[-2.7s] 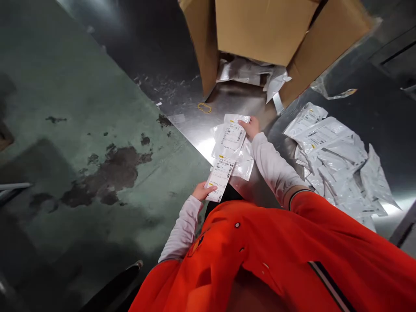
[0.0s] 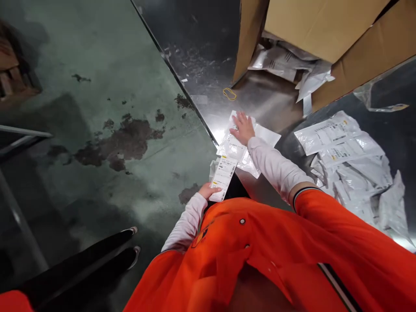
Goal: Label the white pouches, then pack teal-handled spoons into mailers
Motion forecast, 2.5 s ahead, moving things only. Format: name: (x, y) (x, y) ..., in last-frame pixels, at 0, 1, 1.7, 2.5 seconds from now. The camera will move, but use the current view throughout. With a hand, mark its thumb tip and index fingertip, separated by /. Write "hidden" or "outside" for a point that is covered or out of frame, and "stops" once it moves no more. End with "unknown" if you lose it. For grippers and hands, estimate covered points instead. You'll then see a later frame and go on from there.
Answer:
strip of shipping labels: (222, 179) (249, 164) (252, 174) (220, 180)
left hand: (223, 189)/(220, 185) (245, 180)/(241, 176) (255, 175)/(248, 173) (223, 193)/(219, 188)
right hand: (231, 129)/(235, 118) (278, 163)/(280, 157) (258, 157)/(259, 158) (251, 145)/(259, 132)

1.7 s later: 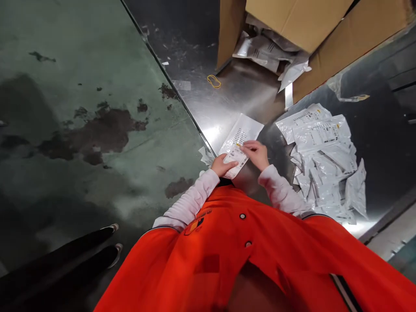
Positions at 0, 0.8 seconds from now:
strip of shipping labels: (235, 162) (204, 170)
left hand: (238, 163)/(231, 162) (206, 182)/(203, 179)
right hand: (241, 145)/(242, 147) (234, 135)/(242, 122)

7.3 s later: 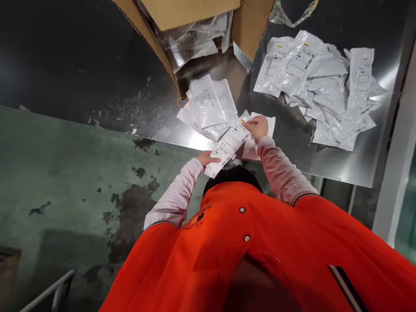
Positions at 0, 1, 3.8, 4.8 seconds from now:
strip of shipping labels: (220, 158) (240, 157) hidden (222, 135)
white pouch: (260, 137) (261, 140) (321, 134) hidden
left hand: (222, 162)/(222, 158) (243, 160)/(239, 162) unknown
right hand: (242, 124)/(245, 125) (260, 153)/(268, 146) (294, 135)/(291, 140) (213, 120)/(215, 118)

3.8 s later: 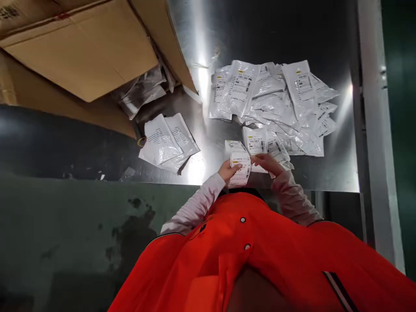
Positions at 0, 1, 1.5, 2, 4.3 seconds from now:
strip of shipping labels: hidden (171, 173) (179, 176) hidden (148, 192)
right hand: (250, 156)/(252, 160) (157, 161)/(163, 158) (151, 126)/(152, 124) (155, 152)/(151, 144) (177, 197)/(170, 190)

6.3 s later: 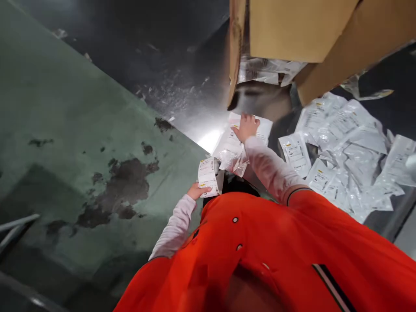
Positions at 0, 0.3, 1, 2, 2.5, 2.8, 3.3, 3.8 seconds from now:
strip of shipping labels: (209, 177) (212, 174) (229, 164) (259, 177) (247, 187) (243, 184) (235, 180) (246, 179)
white pouch: (234, 143) (233, 139) (346, 151) (346, 151) (346, 151) (346, 151) hidden hidden
white pouch: (259, 137) (259, 137) (259, 137) (259, 137) (259, 137) (287, 143) (322, 150) (323, 156)
left hand: (214, 190)/(209, 186) (218, 180)/(213, 177) (240, 179)/(235, 171) (267, 179)/(259, 175) (255, 194)/(248, 194) unknown
right hand: (228, 131)/(233, 124) (237, 116)/(243, 119) (268, 164)/(273, 162) (267, 136)/(269, 136) (249, 137)/(253, 123) unknown

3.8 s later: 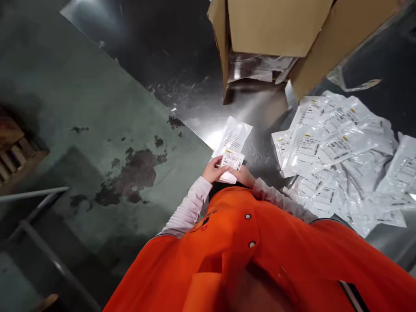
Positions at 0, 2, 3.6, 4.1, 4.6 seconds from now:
strip of shipping labels: (230, 166) (217, 137) (201, 146) (202, 139) (204, 141)
white pouch: (233, 140) (309, 140) (279, 118) (279, 118) hidden
bunch of white pouches: hidden hidden hidden (252, 103) (248, 111)
left hand: (231, 168)/(227, 163) (219, 132)/(220, 132) (201, 146)/(202, 149) (203, 143)/(201, 144) (205, 146)/(205, 149)
right hand: (224, 171)/(223, 167) (300, 142)/(297, 141) unknown

